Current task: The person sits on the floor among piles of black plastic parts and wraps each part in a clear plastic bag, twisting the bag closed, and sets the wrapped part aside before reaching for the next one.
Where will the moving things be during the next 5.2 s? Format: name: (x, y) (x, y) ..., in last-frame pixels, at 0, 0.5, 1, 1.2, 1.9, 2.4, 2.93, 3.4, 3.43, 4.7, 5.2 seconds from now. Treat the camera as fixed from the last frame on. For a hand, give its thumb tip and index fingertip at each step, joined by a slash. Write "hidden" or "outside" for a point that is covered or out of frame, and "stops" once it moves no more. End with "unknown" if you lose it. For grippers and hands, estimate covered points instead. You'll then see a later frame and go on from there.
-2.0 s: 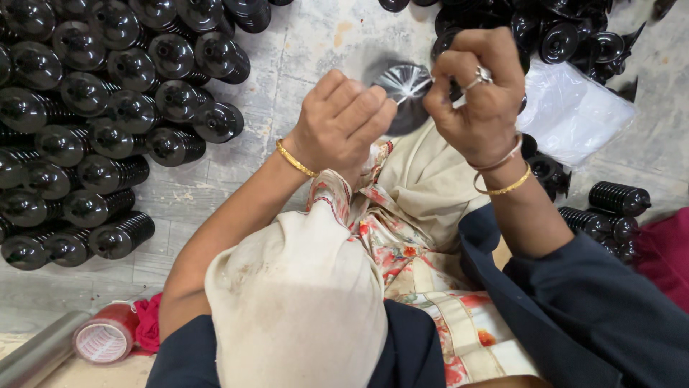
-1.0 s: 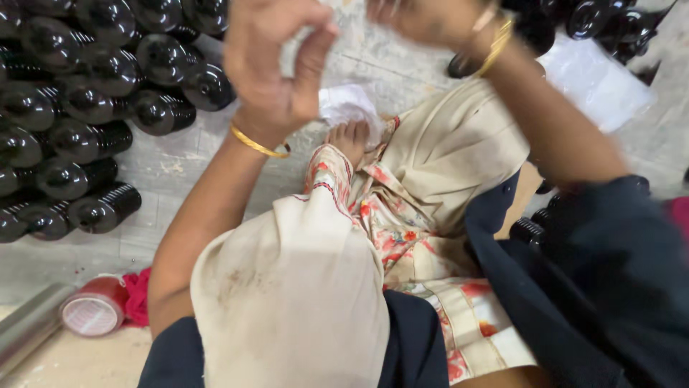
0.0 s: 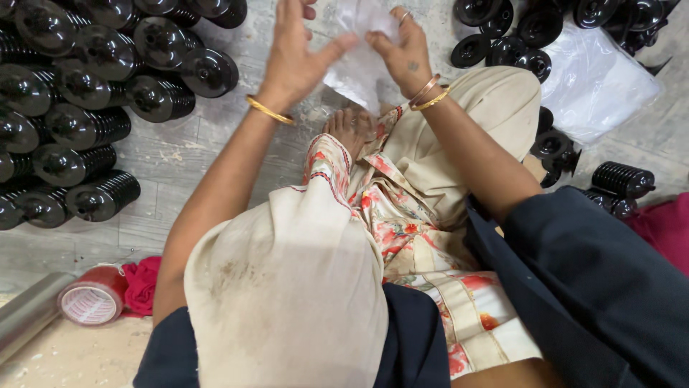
black ribbed plastic part: (225, 9) (225, 9) (225, 9) (225, 9) (225, 9) (225, 9) (225, 9) (225, 9) (225, 9) hidden (286, 41)
clear plastic bag: hidden hidden hidden hidden (343, 32) (375, 80) (364, 70) (358, 75) (358, 78) (252, 9) (293, 44)
thin bunch of clear plastic bags: (361, 52) (384, 21) (400, 43) (396, 44) (351, 83) (359, 84) stops
left hand: (352, 43)/outside outside (332, 111)/(343, 91) (327, 101)/(330, 95) (313, 22)/(303, 23) (351, 70)/(344, 52) (356, 29)/(351, 39) (357, 15)/(349, 34) (360, 24)/(350, 37) outside/(203, 1) (254, 31)/(261, 31)
right hand: (365, 36)/(372, 18) outside (383, 85)/(383, 67) (377, 79)/(382, 62) (381, 120)/(374, 104) (374, 35)/(381, 26) (373, 30)/(384, 21) (374, 32)/(380, 22) (374, 29)/(379, 23) outside (301, 16)/outside

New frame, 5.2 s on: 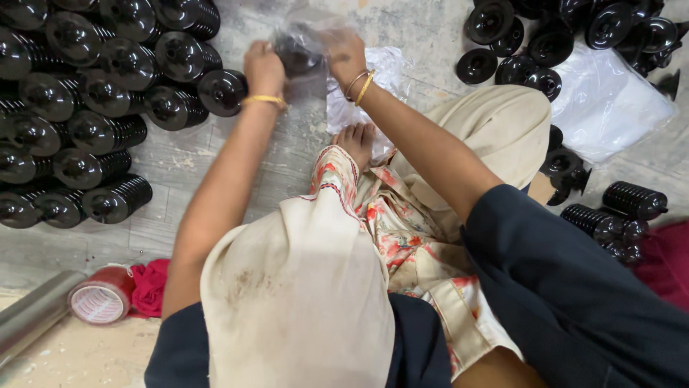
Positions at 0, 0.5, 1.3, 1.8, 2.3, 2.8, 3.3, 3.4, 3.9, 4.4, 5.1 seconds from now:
black ribbed plastic part: (299, 54) (317, 66) (352, 22) (356, 48) (358, 55) (381, 75) (365, 103) (369, 104) (382, 73) (378, 94) (395, 76)
clear plastic bag: (306, 56) (314, 60) (353, 18) (358, 54) (359, 56) (385, 66) (366, 98) (369, 99) (381, 70) (377, 88) (393, 73)
left hand: (268, 42)/(275, 42) (284, 27)/(285, 26) (332, 76)/(331, 70) (328, 72)/(329, 54) (319, 52)/(325, 38) (374, 114)/(399, 98) (361, 87)/(361, 79) (359, 87)/(362, 78) (381, 99)/(383, 66) (371, 85)/(382, 66) (375, 103)/(386, 87)
right hand: (314, 30)/(302, 5) (325, 15)/(323, 19) (404, 28)/(408, 28) (406, 46)/(425, 50) (416, 41)/(419, 36) (404, 48)/(400, 64) (381, 76)/(383, 90) (380, 83)/(381, 95) (396, 70)/(398, 84) (387, 83)/(393, 91) (401, 98)/(407, 88)

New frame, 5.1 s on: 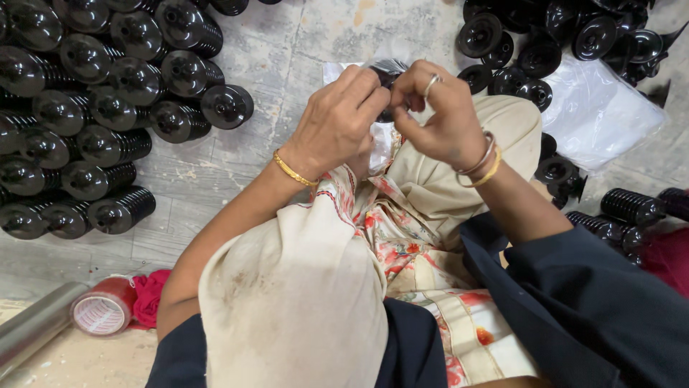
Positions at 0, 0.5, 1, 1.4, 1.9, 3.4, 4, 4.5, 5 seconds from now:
black ribbed plastic part: (388, 88) (387, 95) (390, 95) (385, 97) (390, 91) (383, 119) (388, 145) (406, 89) (376, 100)
clear plastic bag: (388, 86) (388, 93) (390, 94) (385, 95) (391, 91) (383, 116) (390, 136) (406, 82) (376, 95)
left hand: (371, 115)/(381, 100) (369, 113)/(383, 95) (372, 110)/(385, 96) (368, 107)/(376, 96) (365, 114)/(380, 91) (372, 106)/(379, 98) (378, 111)/(393, 97) (388, 108)/(391, 91) (376, 122)/(379, 109)
right hand: (396, 109)/(401, 100) (401, 99)/(403, 68) (401, 100)/(409, 84) (394, 114)/(399, 65) (413, 81)/(422, 81) (388, 99)/(390, 98) (408, 106)/(419, 61) (405, 99)/(434, 97) (398, 111)/(392, 101)

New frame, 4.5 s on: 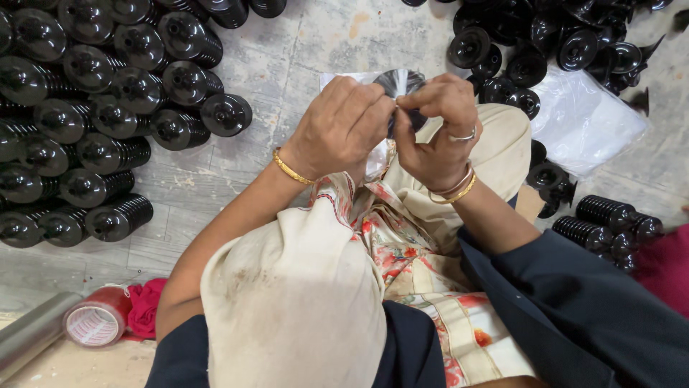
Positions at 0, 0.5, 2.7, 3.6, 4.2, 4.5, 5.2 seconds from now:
black ribbed plastic part: (401, 97) (371, 107) hidden hidden hidden hidden hidden
clear plastic bag: (401, 91) (371, 103) hidden hidden hidden hidden hidden
thin bunch of clear plastic bags: (361, 84) (361, 84) (361, 84) (355, 115) (358, 112) (370, 73) (399, 84)
left hand: (383, 116)/(386, 99) (372, 129)/(375, 116) (360, 138)/(362, 116) (336, 95)/(322, 67) (346, 85)/(333, 61) (356, 98)/(338, 64) (235, 116)/(213, 88)
right hand: (400, 107)/(427, 104) (393, 118)/(387, 108) unknown

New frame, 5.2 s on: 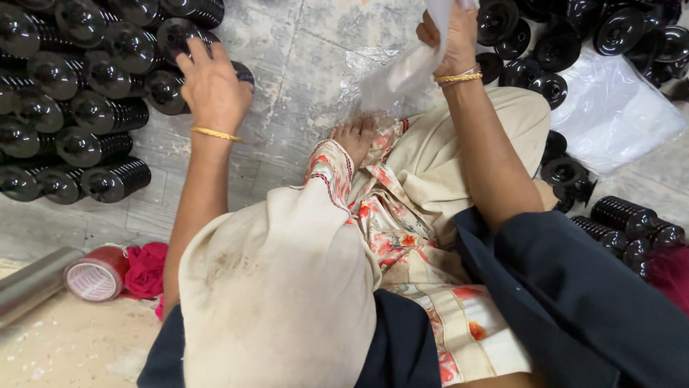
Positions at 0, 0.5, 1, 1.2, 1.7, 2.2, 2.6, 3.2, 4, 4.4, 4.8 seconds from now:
black ribbed plastic part: (233, 79) (262, 68) (308, 41) (308, 41) (308, 41) (308, 41) (310, 45) (324, 85) (356, 91) (355, 71) (346, 65)
clear plastic bag: hidden hidden hidden hidden (354, 94) (325, 56) (333, 43) (336, 90) (369, 99) (367, 79) (356, 70)
thin bunch of clear plastic bags: (415, 59) (395, 60) (379, 71) (367, 90) (363, 120) (359, 101) (357, 100) (359, 134) (475, 16) (489, 24) (479, 79)
left hand: (241, 83)/(218, 51) (268, 80)/(241, 50) (354, 45)/(339, 15) (374, 56)/(363, 45) (333, 56)/(329, 55) (292, 14)/(283, 8) (295, 15)/(294, 19) (311, 50)/(319, 52) (339, 112)/(352, 107) (335, 100)/(347, 88) (323, 82)/(337, 58)
right hand: outside (407, 3)/outside (390, 31)/(395, 30) (382, 42)/(383, 46) (379, 53)/(384, 63) (330, 10)/(340, 8) (336, 26)/(334, 10) (353, 49)/(353, 58) (404, 91)/(390, 82) (407, 77)/(398, 70) (408, 72)/(399, 71)

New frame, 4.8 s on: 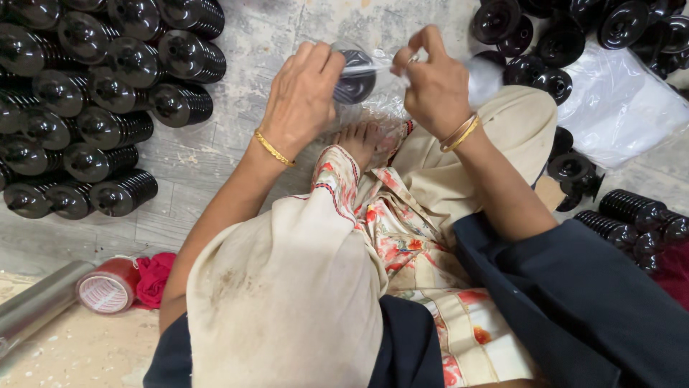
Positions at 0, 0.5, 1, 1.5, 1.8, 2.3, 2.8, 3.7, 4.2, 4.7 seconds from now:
black ribbed plastic part: (352, 75) (376, 129) (364, 97) (371, 95) (373, 90) (371, 87) (369, 90) (374, 76) (392, 78) (369, 78)
clear plastic bag: (357, 73) (379, 122) (365, 93) (372, 89) (372, 88) (372, 85) (371, 88) (374, 75) (389, 77) (365, 77)
thin bunch of clear plastic bags: (481, 78) (402, 154) (394, 124) (389, 131) (381, 128) (381, 130) (395, 124) (388, 126) (469, 68) (400, 129)
left hand: (325, 87)/(338, 63) (377, 125)/(394, 110) (351, 86)/(354, 72) (367, 91)/(370, 81) (368, 90)/(367, 77) (366, 90)/(359, 84) (367, 84)/(369, 80) (373, 102)/(379, 91) (383, 87)/(381, 80) (363, 103)/(369, 81)
right hand: (409, 73)/(400, 72) (387, 87)/(385, 85) (386, 79)/(389, 87) (379, 82)/(381, 86) (402, 95)/(386, 85) (380, 87)/(383, 89) (385, 90)/(386, 88) (387, 86)/(391, 68) (396, 86)/(399, 86) (388, 89)/(385, 73)

